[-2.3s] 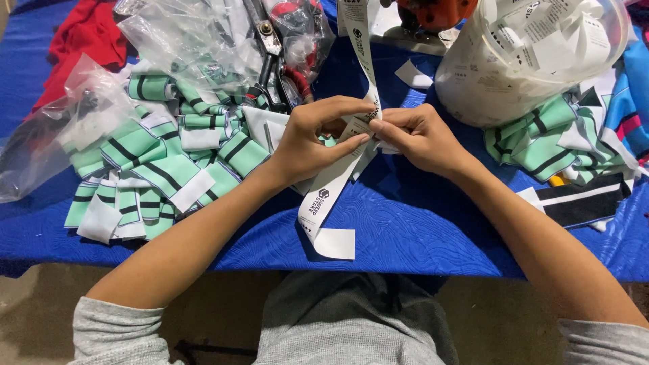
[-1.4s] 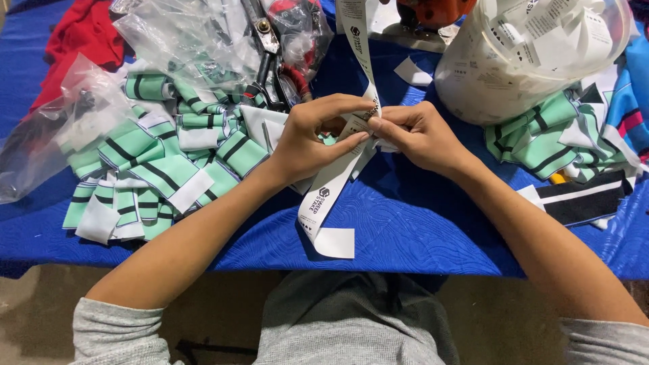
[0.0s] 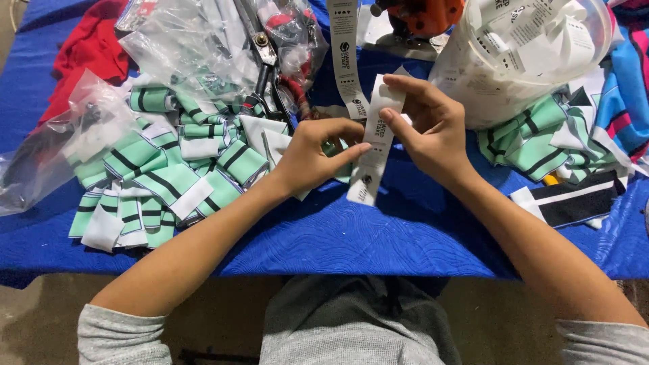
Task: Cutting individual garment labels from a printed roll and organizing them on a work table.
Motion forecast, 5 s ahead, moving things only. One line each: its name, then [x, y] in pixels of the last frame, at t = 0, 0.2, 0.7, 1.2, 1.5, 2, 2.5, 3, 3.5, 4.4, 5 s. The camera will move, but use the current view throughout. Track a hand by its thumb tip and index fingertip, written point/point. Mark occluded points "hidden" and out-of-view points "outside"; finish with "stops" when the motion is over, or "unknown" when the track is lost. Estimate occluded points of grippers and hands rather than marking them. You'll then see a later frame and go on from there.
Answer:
long white printed label strip: [346, 61] [346, 61] [346, 61] [346, 61] [346, 61] [346, 61] [346, 61] [343, 59] [351, 69] [349, 98] [351, 87]
cut white printed label piece: [376, 140] [365, 145] [373, 143] [373, 135] [376, 127] [369, 124] [385, 102] hidden hidden hidden hidden
left hand: [370, 149]/[371, 134] [359, 133]/[360, 129] [370, 144]/[372, 134] [372, 146]/[370, 120] [369, 144]/[374, 138] [361, 133]/[369, 134] [350, 120]/[355, 90] [351, 131]/[357, 116] [354, 143]/[362, 137] [358, 146]/[364, 128] [364, 134]/[354, 100]
right hand: [382, 111]/[386, 77] [361, 133]/[362, 103] [373, 121]/[374, 121] [374, 111]/[374, 101] [395, 99]/[388, 108] [376, 120]/[380, 97] [391, 112]/[402, 84] [520, 53]/[511, 48] [486, 53]/[493, 70] [386, 148]/[378, 113] [389, 130]/[394, 138]

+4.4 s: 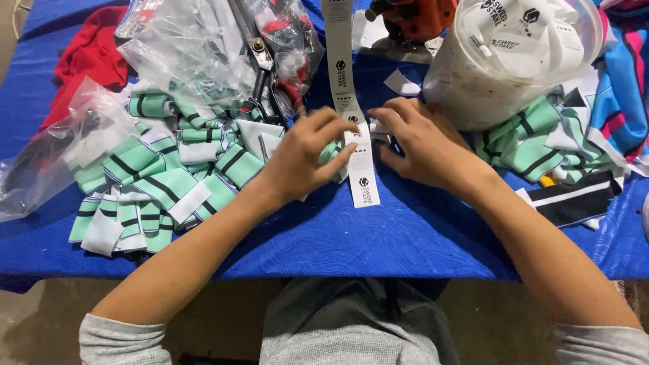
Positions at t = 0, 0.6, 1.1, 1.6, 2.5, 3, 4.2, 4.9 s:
long white printed label strip: [347, 101] [348, 90] [344, 91] [361, 98] [362, 103] [364, 105] [346, 106] [364, 108]
thread snips with white cloth-wrapped handle: [383, 128] [396, 126] [398, 126] [404, 160] [394, 168] [393, 175] [396, 159] [395, 165]
left hand: [356, 149]/[362, 131] [361, 136]/[352, 103] [345, 134]/[353, 119] [361, 145]/[364, 114] [363, 167]/[374, 129] [364, 183]/[380, 137] [347, 138]/[352, 117] [359, 162]/[373, 133]
right hand: [384, 151]/[375, 116] [387, 133]/[392, 141] [398, 101]/[387, 137] [397, 139]/[388, 170] [384, 149]/[391, 185] [380, 163]/[373, 184] [385, 145]/[370, 149] [375, 158]/[371, 162]

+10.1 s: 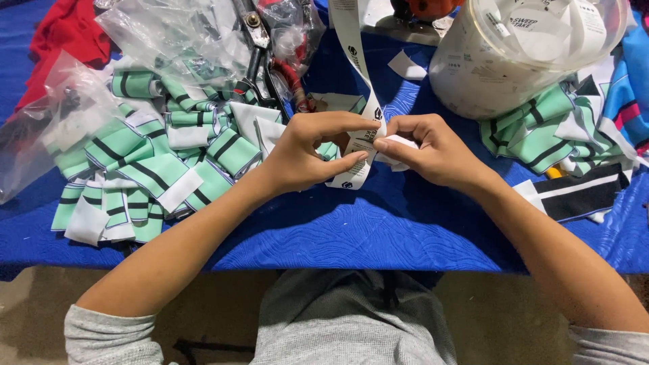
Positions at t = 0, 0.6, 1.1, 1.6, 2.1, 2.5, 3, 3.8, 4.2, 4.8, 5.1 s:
long white printed label strip: [372, 96] [373, 96] [371, 96] [372, 96] [373, 97] [373, 98] [344, 42] [363, 91] [347, 86] [348, 79] [354, 80]
cut white printed label piece: hidden hidden hidden hidden hidden hidden [354, 128] [529, 22] hidden hidden hidden
thread snips with white cloth-wrapped handle: [393, 152] [394, 152] [393, 152] [392, 151] [391, 152] [392, 152] [401, 123] [401, 123] [401, 123] [401, 123] [394, 117]
left hand: [362, 153]/[380, 121] [362, 153]/[378, 123] [361, 153]/[379, 121] [363, 154]/[381, 122] [365, 156]/[383, 123] [365, 156]/[382, 120] [355, 128]/[356, 80] [374, 188]/[389, 173] [356, 133]/[356, 123] [353, 149]/[354, 139] [361, 154]/[363, 152]
right hand: [374, 148]/[378, 156] [375, 146]/[380, 155] [373, 145]/[380, 155] [373, 146]/[380, 156] [372, 146]/[379, 155] [370, 145]/[373, 152] [366, 147]/[382, 126] [517, 43]/[533, 50] [497, 55]/[510, 73] [443, 114]/[451, 100] [401, 129]/[390, 99]

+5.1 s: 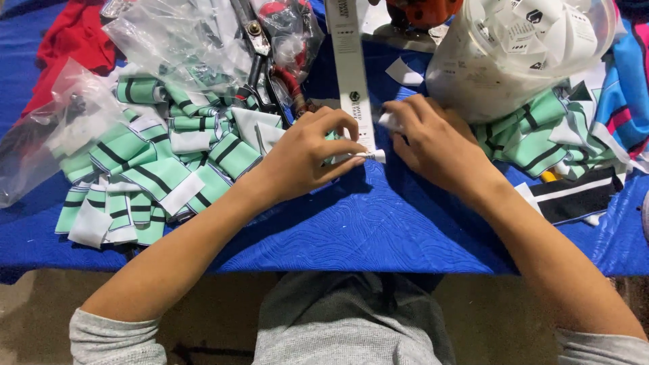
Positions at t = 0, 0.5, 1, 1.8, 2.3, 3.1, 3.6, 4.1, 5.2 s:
long white printed label strip: [353, 86] [365, 95] [359, 87] [364, 124] [363, 127] [336, 127] [323, 120] [336, 119] [342, 123]
thread snips with white cloth-wrapped handle: [392, 122] [419, 125] [413, 134] [417, 133] [412, 146] [398, 143] [378, 125] [379, 136] [381, 141]
left hand: [360, 158]/[362, 155] [370, 172]/[378, 145] [363, 139]/[366, 125] [372, 178]/[372, 169] [360, 143]/[349, 100] [345, 121]/[336, 107] [336, 111]/[339, 85] [345, 128]/[352, 94] [352, 132]/[359, 95]
right hand: [399, 133]/[388, 104] [386, 134]/[391, 142] [378, 143]/[382, 151] [380, 142]/[383, 148] [377, 161]/[381, 161] [388, 125]/[368, 130] [359, 103]/[344, 120] [363, 126]/[346, 127] [366, 128]/[350, 132]

